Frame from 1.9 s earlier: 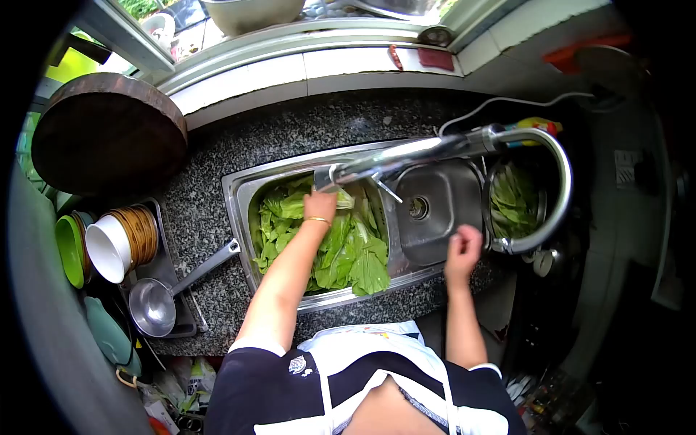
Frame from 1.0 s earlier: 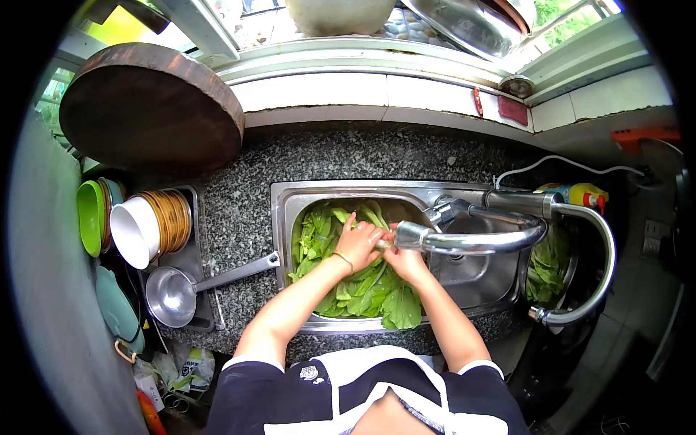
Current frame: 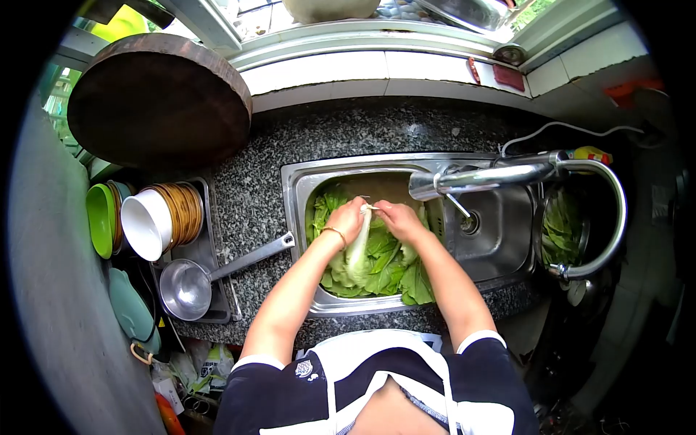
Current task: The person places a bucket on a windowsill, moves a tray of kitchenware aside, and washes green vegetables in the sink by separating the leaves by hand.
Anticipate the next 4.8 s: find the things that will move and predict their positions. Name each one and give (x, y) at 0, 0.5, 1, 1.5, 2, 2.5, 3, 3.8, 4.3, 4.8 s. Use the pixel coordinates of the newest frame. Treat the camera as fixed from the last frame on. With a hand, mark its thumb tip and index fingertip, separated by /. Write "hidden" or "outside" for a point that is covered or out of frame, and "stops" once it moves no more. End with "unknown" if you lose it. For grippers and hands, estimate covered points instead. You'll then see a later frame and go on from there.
bunch of leafy greens: (358, 246) (362, 232) (361, 241) (371, 246) (374, 255) (378, 258) (405, 238) (382, 218) (374, 220) (378, 225)
left hand: (360, 213)/(362, 206) (345, 208)/(350, 191) (360, 214)/(359, 212) (372, 222)/(373, 214) (375, 241)/(371, 236) (379, 237)/(375, 237) (459, 244)/(458, 234) (380, 194)/(379, 190) (378, 195)/(377, 203) (368, 200)/(363, 203)
right hand: (378, 213)/(377, 208) (374, 196)/(377, 196) (376, 221)/(369, 208) (377, 232)/(370, 227) (383, 248)/(381, 236) (387, 231)/(386, 222) (408, 218)/(400, 214) (389, 194)/(392, 192) (375, 201)/(371, 195) (389, 200)/(389, 192)

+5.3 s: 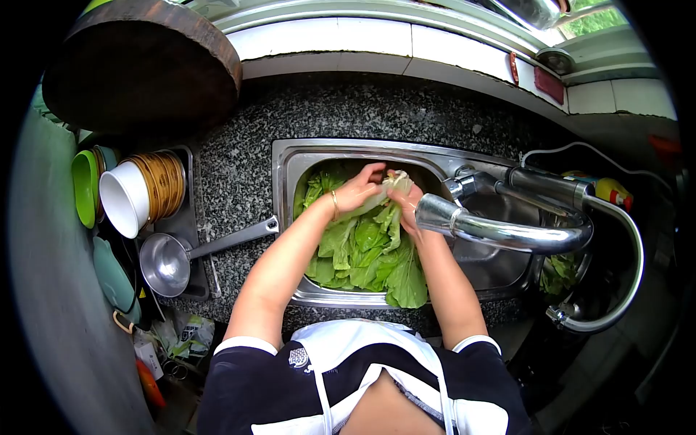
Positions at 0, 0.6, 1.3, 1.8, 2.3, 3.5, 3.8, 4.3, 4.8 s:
bunch of leafy greens: (372, 202) (374, 203) (373, 218) (454, 280) (576, 295) hidden hidden hidden hidden
bunch of leafy greens: hidden hidden hidden hidden hidden (380, 220) (384, 219) (379, 215) (378, 234)
left hand: (378, 189)/(385, 172) (372, 187)/(379, 179) (335, 206)/(340, 192) (365, 266)/(370, 251) (346, 266)/(349, 258) (369, 185)/(366, 188) (380, 184)/(378, 185) (378, 196)/(372, 184) (392, 211)/(394, 188)
right hand: (388, 190)/(387, 175) (392, 191)/(389, 185) (397, 230)/(400, 222) (504, 274)/(500, 272) (603, 283)/(603, 293) (389, 195)/(393, 182) (405, 198)/(421, 184) (401, 186)/(400, 191) (394, 213)/(386, 199)

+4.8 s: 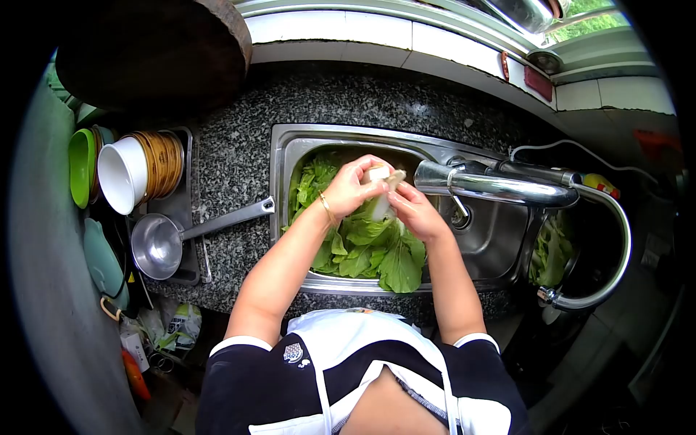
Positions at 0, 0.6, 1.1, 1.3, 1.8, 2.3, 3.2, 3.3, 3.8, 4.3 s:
bunch of leafy greens: (373, 215) (369, 199) (370, 203) (371, 207) (372, 191) (374, 189) (407, 233) (394, 232) (425, 255) (565, 342)
left hand: (387, 191)/(390, 170) (365, 163)/(364, 158) (372, 154)/(365, 149) (368, 168)/(367, 163) (355, 148)/(356, 154) (360, 181)/(365, 173) (401, 249)/(407, 226) (382, 249)/(387, 230) (407, 266)/(412, 236) (365, 274)/(365, 255)
right hand: (388, 196)/(381, 184) (405, 168)/(401, 170) (378, 162)/(386, 160) (375, 176)/(383, 166) (418, 185)/(418, 178) (382, 189)/(382, 184) (409, 245)/(411, 240) (416, 230)/(409, 231) (418, 247)/(428, 238) (577, 310)/(587, 304)

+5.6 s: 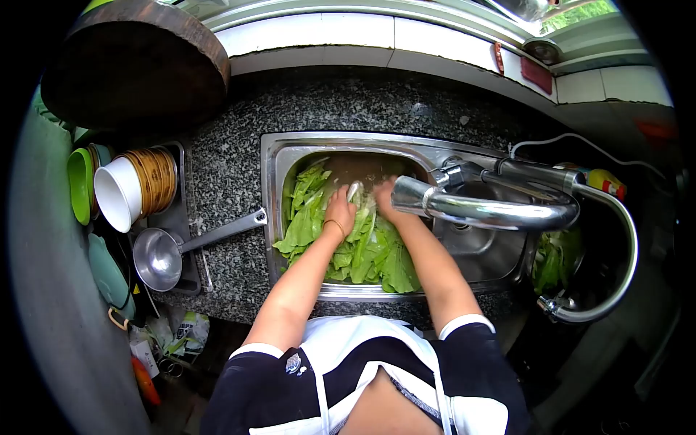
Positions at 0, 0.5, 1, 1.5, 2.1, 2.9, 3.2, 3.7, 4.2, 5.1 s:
bunch of leafy greens: (363, 220) (358, 217) (355, 225) (350, 214) (366, 233) (344, 219) (362, 232) (361, 229) (353, 212) (339, 216)
left hand: (349, 205)/(346, 187) (353, 200)/(359, 180) (366, 193)/(357, 184) (347, 184)/(346, 179) (374, 200)/(369, 184) (343, 181)/(341, 170) (362, 198)/(355, 186) (353, 207)/(350, 197) (331, 180)/(326, 169) (331, 170)/(337, 168)
right hand: (381, 192)/(382, 191) (383, 188)/(383, 183) (373, 192)/(373, 185) (376, 166)/(373, 164) (383, 210)/(377, 192) (360, 174)/(366, 169) (358, 216)/(357, 190) (371, 180)/(379, 181) (353, 177)/(354, 172) (366, 183)/(371, 179)

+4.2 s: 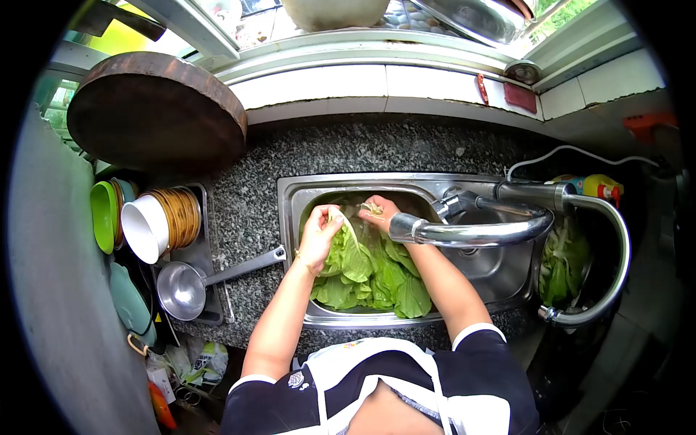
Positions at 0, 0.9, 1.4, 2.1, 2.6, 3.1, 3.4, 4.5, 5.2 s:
bunch of leafy greens: (363, 246) (352, 250) (375, 260) (379, 248) (379, 243) (370, 251) (365, 237) (398, 324) (524, 329)
left hand: (342, 218)/(338, 208) (341, 209)/(347, 206) (377, 235)/(374, 219) (358, 215)/(361, 211) (386, 227)/(386, 201) (347, 241)/(342, 225) (332, 232)/(327, 219) (413, 342)/(413, 337) (476, 265)/(475, 264)
right hand: (362, 214)/(363, 209) (376, 219)/(381, 214) (380, 245)/(376, 231) (383, 222)/(385, 219) (376, 230)/(392, 196) (377, 230)/(372, 221) (358, 212)/(358, 206) (388, 304)/(402, 287) (543, 327)/(554, 325)

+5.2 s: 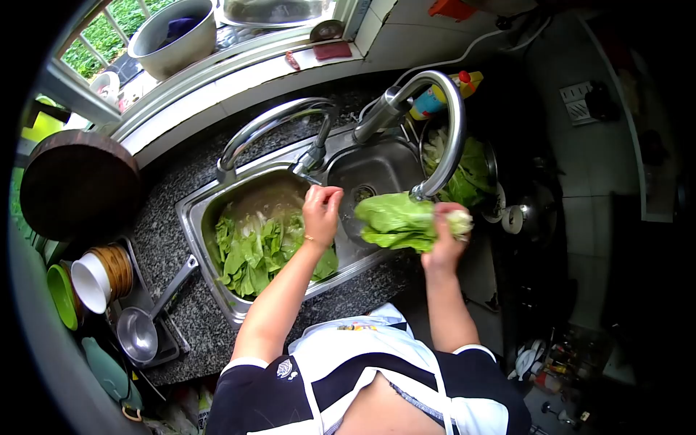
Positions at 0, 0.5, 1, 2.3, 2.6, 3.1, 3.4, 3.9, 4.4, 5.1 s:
bunch of leafy greens: (407, 222) (469, 168) (473, 155) (423, 142) stops
left hand: (336, 193)/(335, 193) (369, 204)/(366, 201) (376, 220)/(374, 208) (267, 231)/(262, 221) (270, 215)/(266, 208) (279, 213)/(276, 211) (270, 214)/(269, 205) (270, 219)/(268, 212) (272, 218)/(274, 211) (253, 202)/(252, 203)
right hand: (434, 214)/(445, 207) (476, 151)/(487, 148) (481, 133)/(493, 126) (265, 227)/(269, 220) (278, 209)/(279, 206) (278, 204)/(280, 206) (274, 211)/(277, 212) (271, 213)/(271, 213) (279, 204)/(285, 203) (275, 188)/(275, 182)

